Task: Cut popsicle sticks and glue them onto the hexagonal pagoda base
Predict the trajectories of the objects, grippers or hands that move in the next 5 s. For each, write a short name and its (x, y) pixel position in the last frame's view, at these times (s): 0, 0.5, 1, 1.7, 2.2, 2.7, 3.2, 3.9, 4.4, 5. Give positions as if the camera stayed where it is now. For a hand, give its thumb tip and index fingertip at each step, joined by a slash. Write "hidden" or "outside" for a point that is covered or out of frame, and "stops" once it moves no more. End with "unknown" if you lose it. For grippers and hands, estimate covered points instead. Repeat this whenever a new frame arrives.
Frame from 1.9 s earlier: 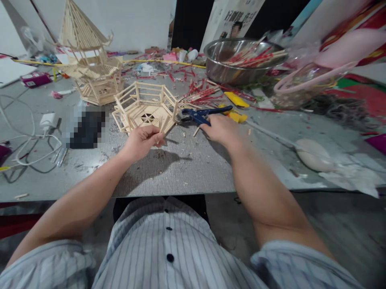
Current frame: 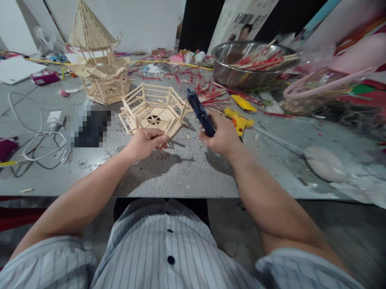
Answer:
blue pipe cutter: (200, 112) (187, 127) (187, 127) (187, 127) (187, 127) (186, 129) (188, 129) (188, 128) (190, 120) (205, 110)
right hand: (197, 134)/(194, 120) (195, 141)/(188, 121) (196, 140)/(189, 120) (196, 141)/(190, 125) (197, 141)/(193, 131) (194, 142)/(186, 127) (195, 141)/(187, 126) (194, 142)/(189, 132) (193, 136)/(190, 129) (198, 123)/(216, 110)

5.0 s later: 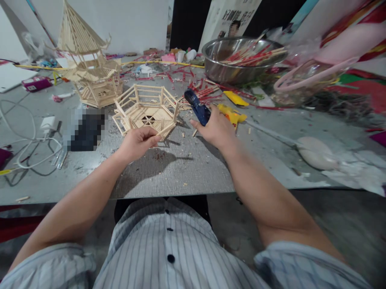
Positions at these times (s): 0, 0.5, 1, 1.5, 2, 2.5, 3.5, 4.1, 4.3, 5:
blue pipe cutter: (198, 108) (195, 115) (200, 125) (203, 129) stops
yellow hot glue gun: (233, 116) (233, 116) (233, 116) (233, 116) (233, 116) (233, 116) hidden (213, 71) (202, 74) (166, 100)
thin wooden stick: (164, 131) (174, 141) (172, 141) (170, 140) (170, 137) (170, 131) (152, 145) (153, 144) (153, 143) hidden
left hand: (162, 138)/(157, 142) (167, 146)/(165, 149) (163, 143)/(162, 146) (162, 140)/(162, 142) (151, 131)/(153, 132) (165, 137)/(166, 143) (145, 133)/(148, 142) (148, 127)/(151, 137) (148, 128)/(151, 135) (148, 126)/(153, 131)
right hand: (191, 121)/(209, 107) (189, 125)/(205, 117) (194, 120)/(204, 111) (174, 140)/(173, 142) (176, 134)/(176, 132) (177, 131)/(179, 128) unknown

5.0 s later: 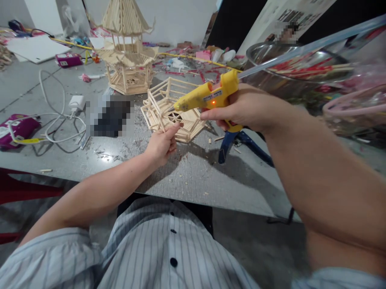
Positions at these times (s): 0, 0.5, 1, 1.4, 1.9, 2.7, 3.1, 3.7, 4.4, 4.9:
yellow hot glue gun: (212, 96) (203, 99) (202, 99) (202, 98) (206, 97) (217, 103) (218, 103) (219, 104) (215, 104) (215, 105)
left hand: (179, 121)/(183, 128) (180, 122)/(183, 129) (179, 121)/(182, 129) (178, 122)/(182, 128) (178, 121)/(181, 128) (177, 116)/(179, 125) (178, 113)/(178, 126) (177, 113)/(179, 124) (181, 106)/(178, 123) (179, 104)/(178, 122)
right hand: (197, 120)/(209, 116) (189, 121)/(200, 118) (188, 120)/(199, 116) (189, 120)/(202, 116) (191, 117)/(205, 114) (194, 114)/(197, 108) (193, 114)/(198, 109) (195, 117)/(199, 109) (192, 118)/(195, 112) (191, 118)/(195, 112)

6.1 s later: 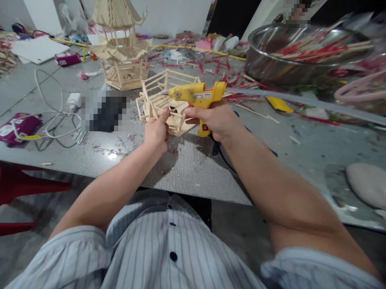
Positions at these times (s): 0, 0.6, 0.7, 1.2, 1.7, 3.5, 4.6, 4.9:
yellow hot glue gun: (200, 97) (200, 98) (202, 98) (196, 102) (197, 102) hidden (196, 104) (196, 104)
right hand: (181, 111)/(187, 104) (180, 114)/(187, 107) (180, 114)/(187, 106) (177, 119)/(183, 114) (176, 115)/(184, 111) unknown

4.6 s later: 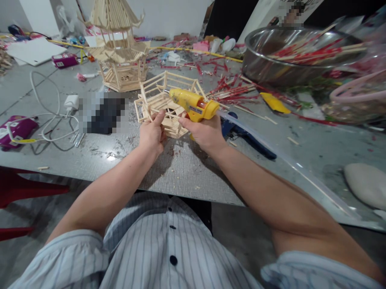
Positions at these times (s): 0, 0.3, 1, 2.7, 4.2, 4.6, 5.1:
yellow hot glue gun: (195, 106) (195, 106) (195, 105) (279, 132) stops
hexagonal wooden pagoda base: (168, 107) (168, 107) (168, 106) (171, 107) (175, 107) stops
left hand: (164, 97)/(164, 116) (165, 98)/(164, 117) (161, 111)/(161, 121) (151, 129)/(147, 120) (165, 125)/(164, 128) stops
right hand: (175, 117)/(182, 115) (177, 118)/(183, 115) (178, 119)/(185, 116) (280, 124)/(311, 128) (172, 121)/(169, 124) stops

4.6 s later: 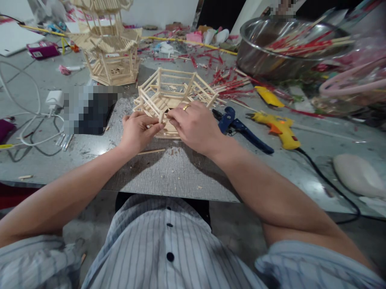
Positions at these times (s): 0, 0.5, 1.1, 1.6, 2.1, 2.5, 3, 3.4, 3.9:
thin wooden stick: (166, 118) (167, 117) (167, 119) (170, 116) (180, 119) (181, 117) (190, 118) stops
left hand: (160, 124)/(160, 125) (160, 124)/(160, 125) (161, 125)/(156, 116) (168, 119)/(167, 121) (170, 116)/(165, 123) (172, 117)/(164, 122) (181, 113)/(180, 125) (180, 112)/(179, 124) (179, 112)/(178, 121)
right hand: (171, 119)/(166, 123) (172, 119)/(167, 123) (169, 119)/(164, 113) (170, 118)/(162, 99) (186, 125)/(186, 105) (189, 120)/(190, 120) stops

